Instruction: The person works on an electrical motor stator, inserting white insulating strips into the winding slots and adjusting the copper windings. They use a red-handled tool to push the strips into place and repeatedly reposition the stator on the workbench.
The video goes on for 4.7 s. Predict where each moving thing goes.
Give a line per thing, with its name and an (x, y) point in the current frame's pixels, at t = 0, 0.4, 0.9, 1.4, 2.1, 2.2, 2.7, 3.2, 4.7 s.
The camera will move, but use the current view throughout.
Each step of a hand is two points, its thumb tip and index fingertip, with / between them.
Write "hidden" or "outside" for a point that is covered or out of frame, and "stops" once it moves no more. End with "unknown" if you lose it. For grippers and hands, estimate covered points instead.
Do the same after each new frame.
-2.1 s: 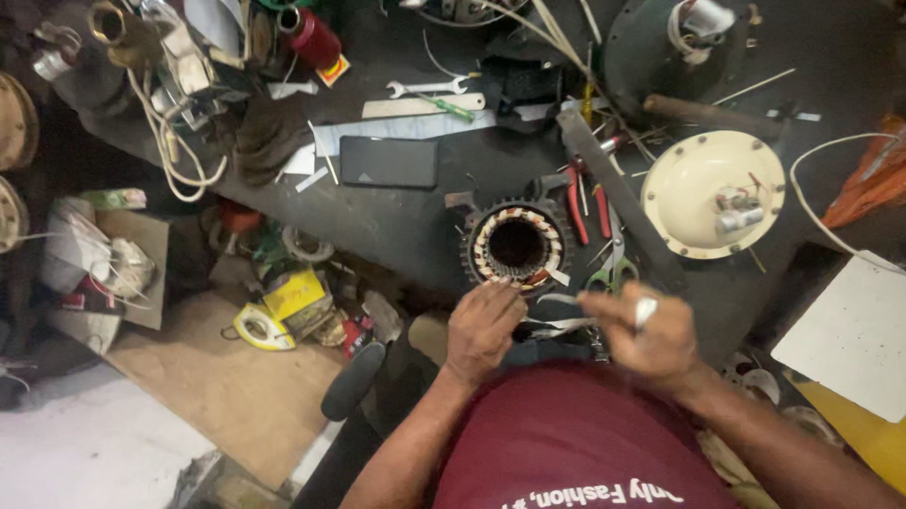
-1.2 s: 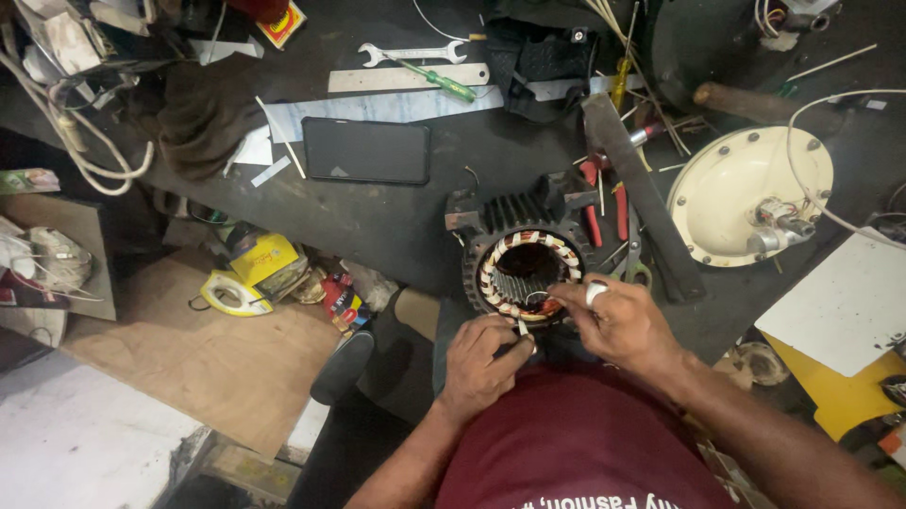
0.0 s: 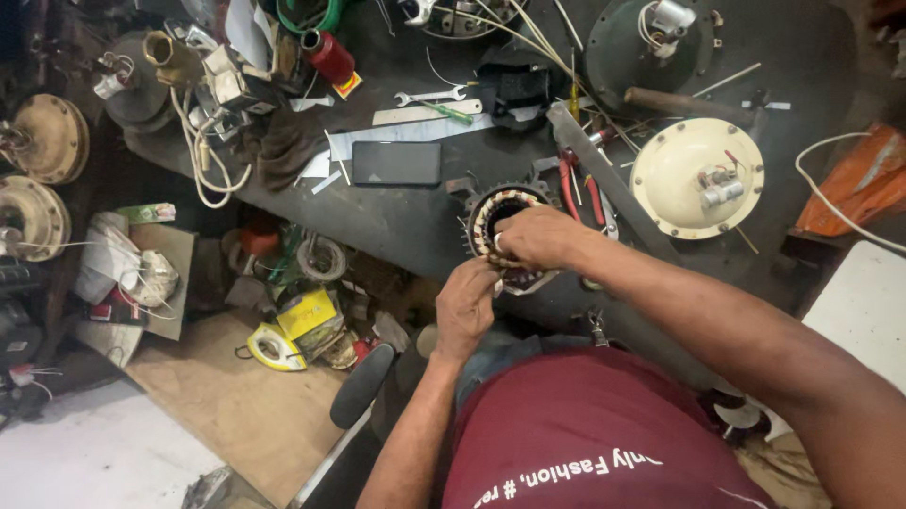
white insulating tape strip: (521, 288) (534, 290) (512, 287) (523, 278) (566, 272) (571, 276) (550, 295) (627, 314) (537, 273)
left hand: (489, 284)/(494, 274) (491, 283)/(497, 273) (490, 270)/(495, 259) (517, 260)/(518, 248) (530, 266)/(532, 262) (529, 268)/(529, 263) (523, 265)/(517, 267) (527, 261)/(521, 262) (518, 266)/(522, 252)
right hand: (512, 260)/(512, 251) (523, 243)/(502, 243) (531, 269)/(512, 264) (543, 285)/(530, 270) (513, 310)/(533, 289) (509, 294)/(522, 289) (573, 333)/(579, 331) (706, 342)/(722, 312) (542, 290)/(555, 287)

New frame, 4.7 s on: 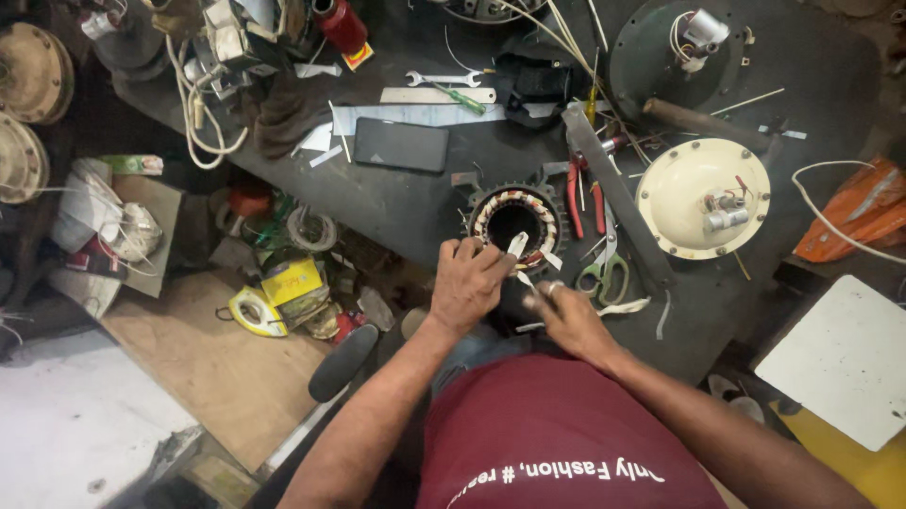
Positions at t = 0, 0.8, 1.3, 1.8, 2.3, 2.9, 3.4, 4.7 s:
white insulating tape strip: (527, 280) (535, 281) (542, 286) (544, 283) (551, 286) (522, 305) (551, 325) (546, 317)
red-headed mallet: (609, 146) (609, 146) (609, 146) (609, 146) (609, 146) (609, 146) hidden (575, 165)
long flat metal file: (617, 197) (617, 197) (617, 197) (617, 197) (617, 197) (617, 197) (615, 171) hidden
left hand: (508, 271)/(514, 257) (522, 287)/(513, 262) (568, 206)/(547, 171) (561, 212)/(546, 180) (507, 248)/(479, 241) (501, 280)/(508, 284) (519, 283)/(502, 300) (518, 269)/(506, 272)
right hand: (530, 298)/(543, 295) (551, 289)/(555, 288) (553, 288)/(561, 294) (554, 293)/(552, 300) (570, 298)/(561, 302) (532, 322)/(534, 326) (630, 212)/(640, 177) (604, 220)/(584, 189)

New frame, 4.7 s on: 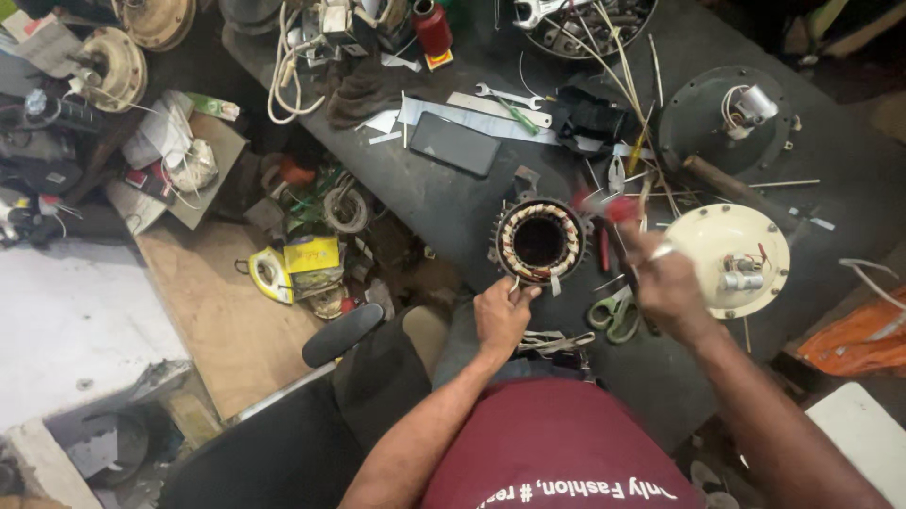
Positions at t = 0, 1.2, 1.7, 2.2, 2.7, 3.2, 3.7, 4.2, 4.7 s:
white insulating tape strip: (549, 342) (552, 343) (553, 330) (552, 333) (540, 340) (537, 348) (527, 339) (523, 334) (519, 310)
red-headed mallet: (612, 208) (559, 252) (559, 244) (553, 251) (521, 283) (660, 244) (645, 240) stops
left hand: (534, 291)/(522, 291) (536, 296)/(518, 305) (539, 298)/(517, 310) (537, 299)/(514, 312) (533, 298)/(518, 303) (504, 310)/(509, 314) (517, 345)/(520, 344) (510, 302)/(514, 310) (514, 307)/(517, 310)
right hand: (626, 264)/(615, 230) (582, 294)/(577, 263) (580, 283)/(577, 250) (582, 299)/(571, 269) (578, 320)/(542, 279) (671, 296)/(677, 259) (524, 328)/(524, 331) (531, 326)/(529, 330) (534, 300)/(535, 278)

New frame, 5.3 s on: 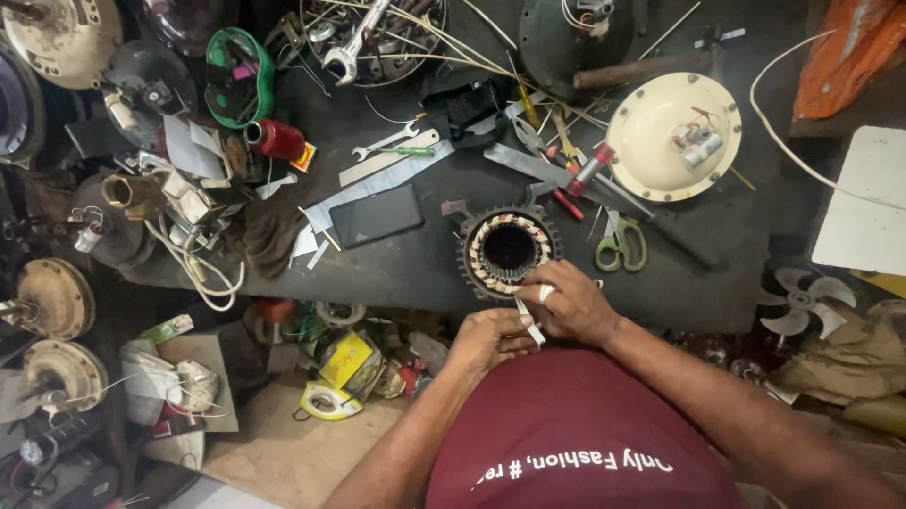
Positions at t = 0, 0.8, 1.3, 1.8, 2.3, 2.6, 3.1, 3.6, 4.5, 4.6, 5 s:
white insulating tape strip: (529, 321) (534, 319) (529, 287) (534, 287) (564, 323) (570, 318) (591, 313) (566, 325) (567, 273) (588, 233) (626, 247)
left hand: (525, 318)/(529, 320) (511, 304)/(520, 291) (512, 288)/(513, 282) (514, 283)/(511, 274) (510, 288)/(520, 283) (513, 284)/(520, 278) (516, 287)/(519, 281) (515, 288)/(518, 282) (522, 292)/(523, 285) (521, 293)/(523, 285) (519, 311)/(524, 298)
right hand: (528, 303)/(522, 294) (535, 319)/(530, 305) (537, 269)/(530, 260) (543, 265)/(532, 252) (599, 256)/(596, 238) (590, 310)/(570, 310) (640, 206)/(635, 191) (582, 327)/(585, 301) (612, 236)/(616, 229) (643, 197)/(648, 195) (732, 161)/(738, 159)

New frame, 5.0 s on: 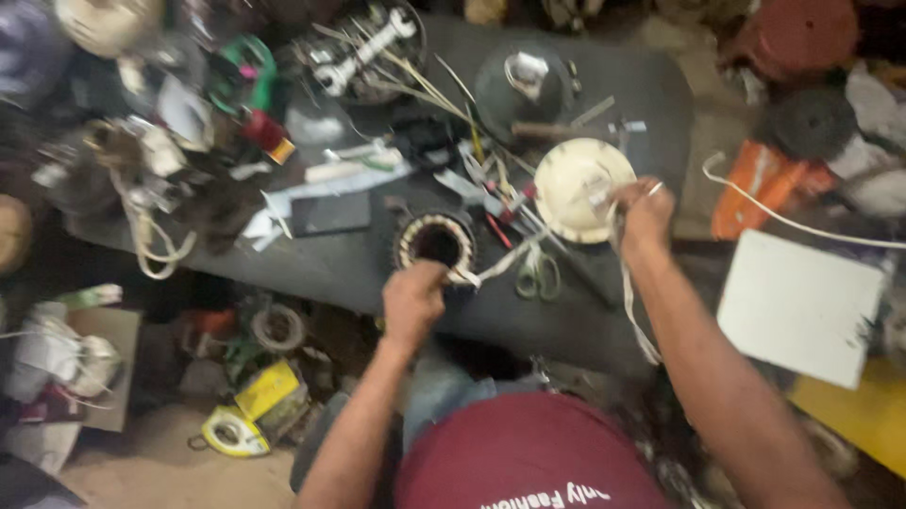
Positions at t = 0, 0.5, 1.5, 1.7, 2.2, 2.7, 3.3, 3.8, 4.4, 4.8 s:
white insulating tape strip: (535, 240) (465, 272) (465, 284) (465, 287) (471, 278) (467, 275) (458, 294) (456, 293) (454, 295) (445, 300)
motor stator with copper windings: (435, 247) (435, 247) (435, 247) (435, 247) (449, 250) (454, 255) (453, 257) (455, 258) (457, 263) (461, 251)
left hand: (438, 282)/(444, 270) (454, 287)/(451, 280) (454, 301)/(458, 292) (452, 305)/(455, 291) (447, 306)/(454, 287) (452, 306)/(455, 287) (450, 301)/(452, 287) (448, 299)/(451, 284) (448, 304)/(451, 288) (430, 297)/(433, 283)
right hand: (622, 186)/(625, 184) (483, 252)/(489, 249) (471, 297)/(461, 283) (484, 298)/(475, 286) (481, 247)/(478, 241) (477, 254)/(476, 250) (468, 264)/(465, 267) (460, 262)/(457, 261) (462, 269)/(455, 267) (468, 271)/(466, 271)

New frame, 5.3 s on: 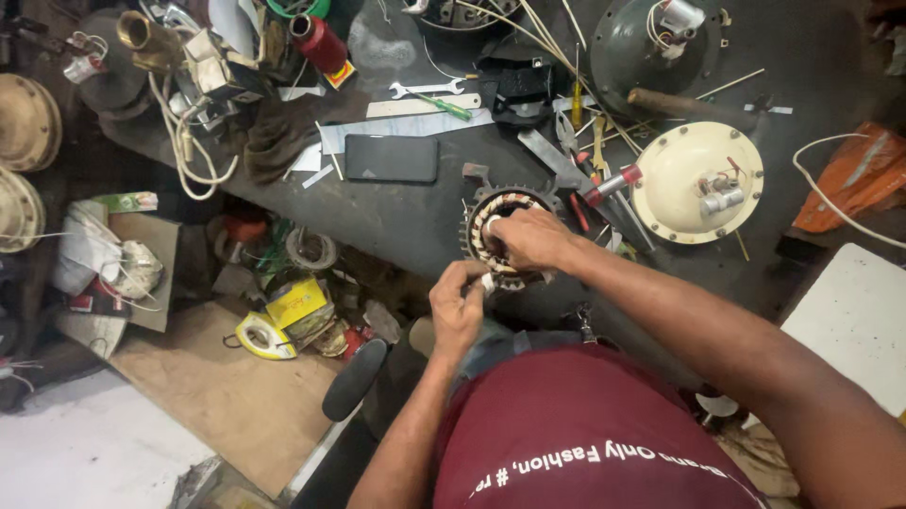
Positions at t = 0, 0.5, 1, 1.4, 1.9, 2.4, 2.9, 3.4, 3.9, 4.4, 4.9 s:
white insulating tape strip: (493, 283) (507, 296) (529, 307) (561, 283) (528, 310) (526, 285) (541, 296) (543, 304) (532, 278) (581, 294) (540, 290)
left hand: (476, 283)/(483, 272) (505, 275)/(499, 270) (539, 249)/(535, 242) (543, 259)/(534, 255) (518, 253)/(514, 264) (522, 265)/(516, 266) (517, 280)/(512, 265) (512, 280)/(517, 273) (508, 280)/(516, 271) (521, 289)/(511, 254) (524, 287)/(513, 268)
right hand: (515, 250)/(498, 244) (529, 256)/(509, 240) (549, 295)/(537, 279) (558, 330)/(557, 325) (545, 354)/(539, 358) (537, 308)/(551, 237) (529, 261)/(525, 252) (532, 256)/(533, 251) (549, 265)/(564, 262) (629, 340)/(629, 351) (570, 303)/(575, 316)

